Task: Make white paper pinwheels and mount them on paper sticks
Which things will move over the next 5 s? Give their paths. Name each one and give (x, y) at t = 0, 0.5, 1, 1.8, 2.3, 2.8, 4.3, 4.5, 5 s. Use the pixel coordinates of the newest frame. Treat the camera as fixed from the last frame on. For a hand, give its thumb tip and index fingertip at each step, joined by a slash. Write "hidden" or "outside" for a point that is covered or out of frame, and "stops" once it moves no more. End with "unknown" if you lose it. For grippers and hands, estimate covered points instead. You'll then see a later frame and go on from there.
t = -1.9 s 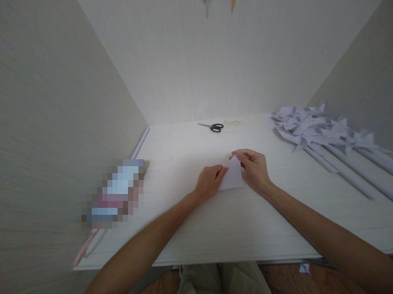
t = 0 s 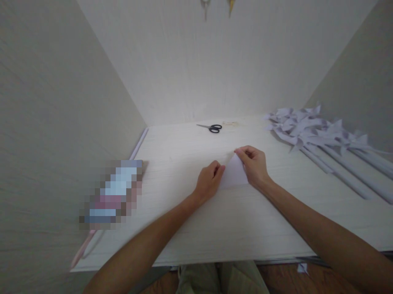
white paper square: (234, 173) (237, 168) (235, 167) (234, 166) (230, 179) hidden (228, 156) (219, 159) (215, 157)
left hand: (225, 165)/(221, 175) (224, 166)/(221, 174) (225, 167)/(223, 176) (223, 166)/(222, 175) (225, 168)/(224, 177) (221, 167)/(219, 176) (223, 166)/(221, 158) (213, 157)/(215, 164) (206, 152)/(210, 155)
right hand: (236, 151)/(236, 154) (243, 146)/(243, 148) (231, 156)/(236, 155) (241, 144)/(242, 149) (230, 154)/(234, 163) unknown

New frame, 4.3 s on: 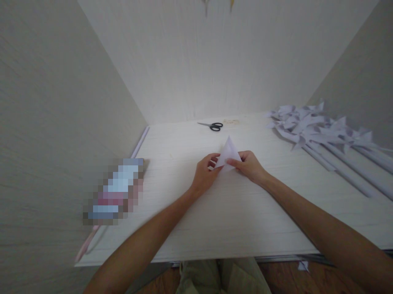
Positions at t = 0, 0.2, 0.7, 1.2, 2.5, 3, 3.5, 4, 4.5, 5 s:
white paper square: (229, 154) (220, 157) (216, 155) (223, 162) (229, 152) (226, 154) (231, 151) (212, 157) (215, 164) (221, 172)
left hand: (224, 164)/(222, 157) (213, 155)/(216, 162) (207, 150)/(210, 153) (217, 157)/(216, 164) (216, 157)/(211, 152) (215, 156)/(209, 150) (210, 153)/(204, 151) (205, 150)/(204, 150) (210, 154)/(207, 157) (222, 169)/(221, 174)
right hand: (226, 161)/(231, 167) (226, 159)/(233, 168) (227, 157)/(232, 167) (229, 155)/(229, 159) (260, 136)/(262, 142) (236, 148)/(240, 142) (245, 144)/(249, 145) (227, 157)/(235, 158) (230, 167)/(225, 151) (225, 171)/(227, 174)

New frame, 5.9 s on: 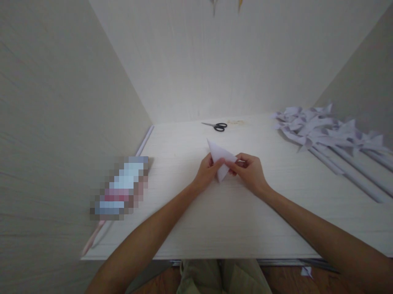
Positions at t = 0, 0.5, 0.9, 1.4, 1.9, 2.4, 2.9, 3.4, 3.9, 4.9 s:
white paper square: (222, 158) (226, 162) (234, 174) (235, 176) (235, 176) (233, 176) (233, 177) (237, 167) (223, 157) (222, 158)
left hand: (225, 159)/(224, 157) (227, 159)/(227, 165) (236, 169)/(234, 173) (237, 170)/(235, 174) (236, 170)/(235, 176) (235, 170)/(231, 180) (236, 170)/(231, 181) (232, 166)/(228, 170) (206, 148)/(207, 147) (204, 148)/(206, 146)
right hand: (226, 163)/(232, 165) (239, 149)/(235, 152) (237, 154)/(236, 151) (236, 154)/(237, 154) (237, 154)/(238, 154) (236, 154)/(238, 154) (234, 155)/(236, 158) (245, 147)/(248, 152) (239, 150)/(243, 150) (240, 151)/(242, 149)

